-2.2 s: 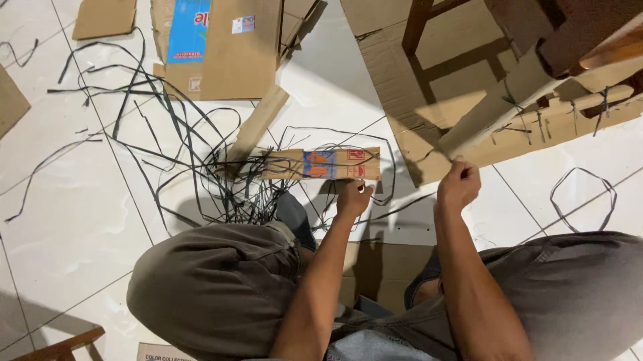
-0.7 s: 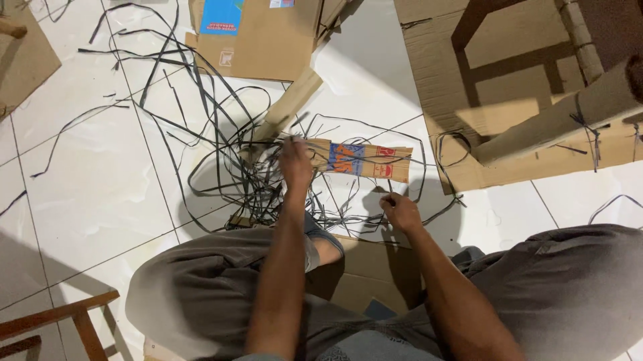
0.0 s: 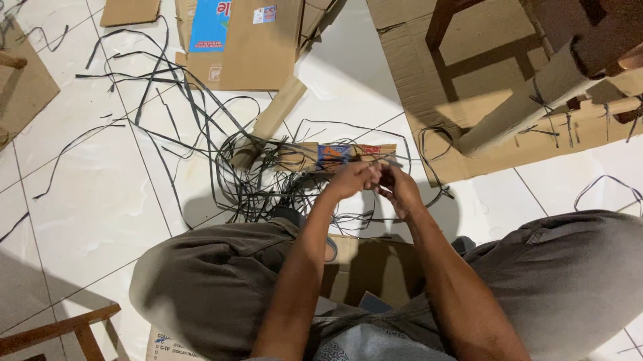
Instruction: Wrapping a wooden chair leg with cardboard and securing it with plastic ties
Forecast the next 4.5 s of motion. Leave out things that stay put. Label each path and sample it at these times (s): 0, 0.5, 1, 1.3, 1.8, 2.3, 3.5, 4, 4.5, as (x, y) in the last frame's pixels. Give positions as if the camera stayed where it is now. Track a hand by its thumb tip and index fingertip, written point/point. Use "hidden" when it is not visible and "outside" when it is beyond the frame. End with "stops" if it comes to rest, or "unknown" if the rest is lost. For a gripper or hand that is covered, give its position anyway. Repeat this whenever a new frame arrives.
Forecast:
short black plastic tie: (380, 168) (363, 182) (364, 173) (354, 188) (344, 194) (345, 193) (428, 213) (402, 212) (473, 189)
tangle of black plastic ties: (263, 183) (263, 183) (269, 187) (265, 178) (267, 176) (251, 167) (273, 180) stops
left hand: (374, 171)/(375, 173) (364, 185)/(361, 182) (302, 157)/(296, 154) (256, 160)/(240, 152) (287, 206)/(284, 210) (262, 140)/(266, 134) (368, 196)/(372, 195) (359, 187)/(362, 186) (330, 187)/(321, 177)
right hand: (389, 162)/(378, 167) (365, 181)/(361, 192) (363, 170)/(360, 177) (356, 190)/(357, 189) (345, 198)/(346, 196) (348, 195)/(347, 196) (431, 214)/(426, 215) (402, 213)/(398, 219) (479, 203)/(466, 204)

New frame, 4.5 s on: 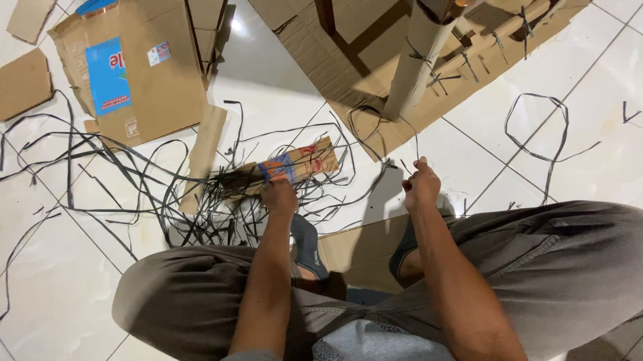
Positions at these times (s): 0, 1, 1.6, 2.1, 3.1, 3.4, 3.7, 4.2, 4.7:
short black plastic tie: (415, 148) (430, 73) (409, 87) (411, 92) (411, 110) (413, 114) (406, 106) stops
tangle of black plastic ties: (226, 203) (227, 225) stops
left hand: (290, 191)/(277, 184) (391, 75)/(392, 73) (374, 102)/(374, 107) (392, 109)/(392, 109) (412, 114)/(409, 116) (410, 115)/(407, 114) (409, 118)/(403, 119) (396, 123)/(400, 120) (399, 112)/(401, 114)
right hand: (424, 159)/(414, 164) (438, 69)/(437, 77) (432, 85)/(431, 94) (425, 111)/(420, 111) (410, 137)/(404, 138) (425, 114)/(424, 115) (408, 110)/(415, 111) (412, 109)/(414, 113) (409, 117)/(411, 114)

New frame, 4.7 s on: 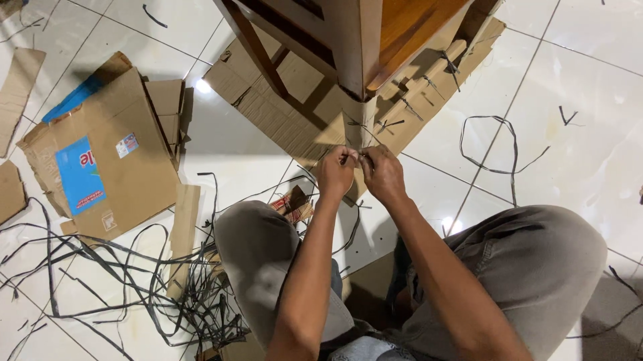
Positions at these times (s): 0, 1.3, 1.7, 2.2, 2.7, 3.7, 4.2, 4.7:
left hand: (353, 156)/(355, 157) (360, 165)/(359, 158) (349, 160)/(349, 160) (347, 155)/(350, 156) (354, 164)/(363, 165) (346, 152)/(350, 150) (361, 163)/(362, 159) (361, 167)/(365, 162)
right hand: (361, 159)/(362, 156) (365, 160)/(367, 160) (368, 160)/(373, 158) (376, 154)/(382, 155) (374, 165)/(367, 162) (377, 154)/(366, 156) (371, 169)/(370, 166) (369, 158)/(371, 157)

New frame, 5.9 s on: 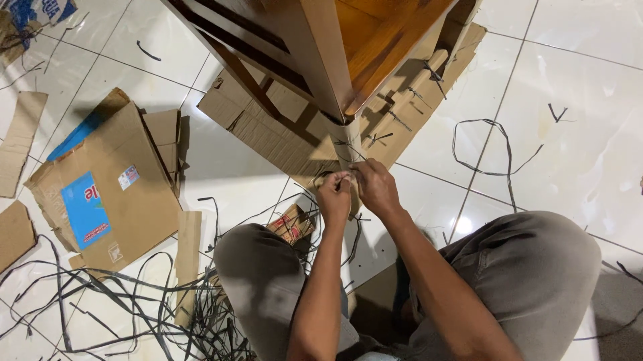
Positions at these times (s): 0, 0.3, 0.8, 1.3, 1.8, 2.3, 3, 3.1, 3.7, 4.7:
left hand: (346, 181)/(347, 176) (344, 176)/(346, 170) (349, 167)/(346, 169) (349, 167)/(351, 169) (349, 169)/(351, 169) (347, 171)/(348, 172) (348, 175)/(348, 169) (347, 174)/(348, 170) stops

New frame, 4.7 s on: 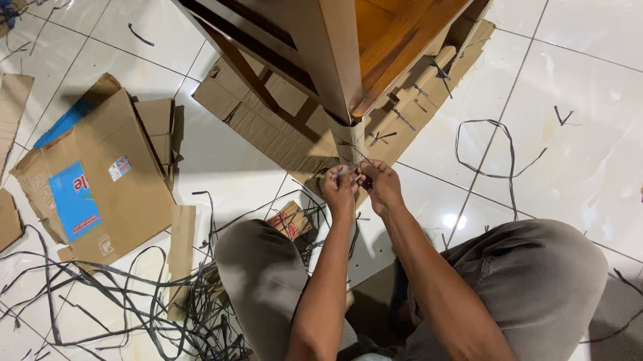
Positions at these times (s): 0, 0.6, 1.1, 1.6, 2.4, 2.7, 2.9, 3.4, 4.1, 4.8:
right hand: (362, 165)/(364, 162) (358, 169)/(358, 166) (359, 174)/(358, 174) (355, 170)/(352, 166) (355, 167)/(356, 162) (356, 170)/(356, 166) (356, 171)/(352, 167) (355, 171)/(351, 169) (355, 171)/(355, 169) (362, 172)/(362, 171)

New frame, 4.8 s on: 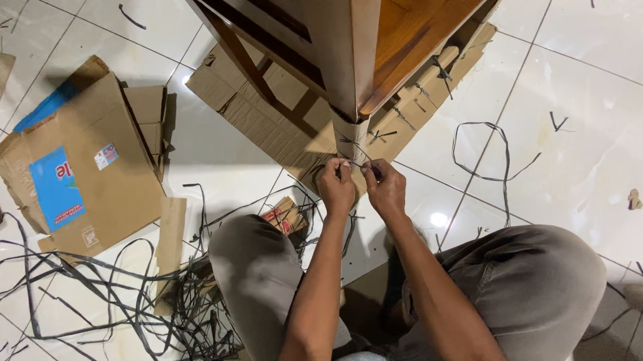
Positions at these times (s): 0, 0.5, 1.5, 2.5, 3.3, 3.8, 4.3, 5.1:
left hand: (345, 165)/(346, 163) (343, 163)/(344, 164) (342, 161)/(345, 165) (342, 221)/(342, 222) (310, 229)/(312, 230) (288, 236)/(287, 226) (287, 238)/(288, 231) (301, 238)/(303, 230)
right hand: (365, 172)/(366, 170) (368, 168)/(370, 172) (367, 183)/(355, 181) (386, 206)/(380, 202) (358, 221)/(353, 219) (353, 226)/(348, 224) stops

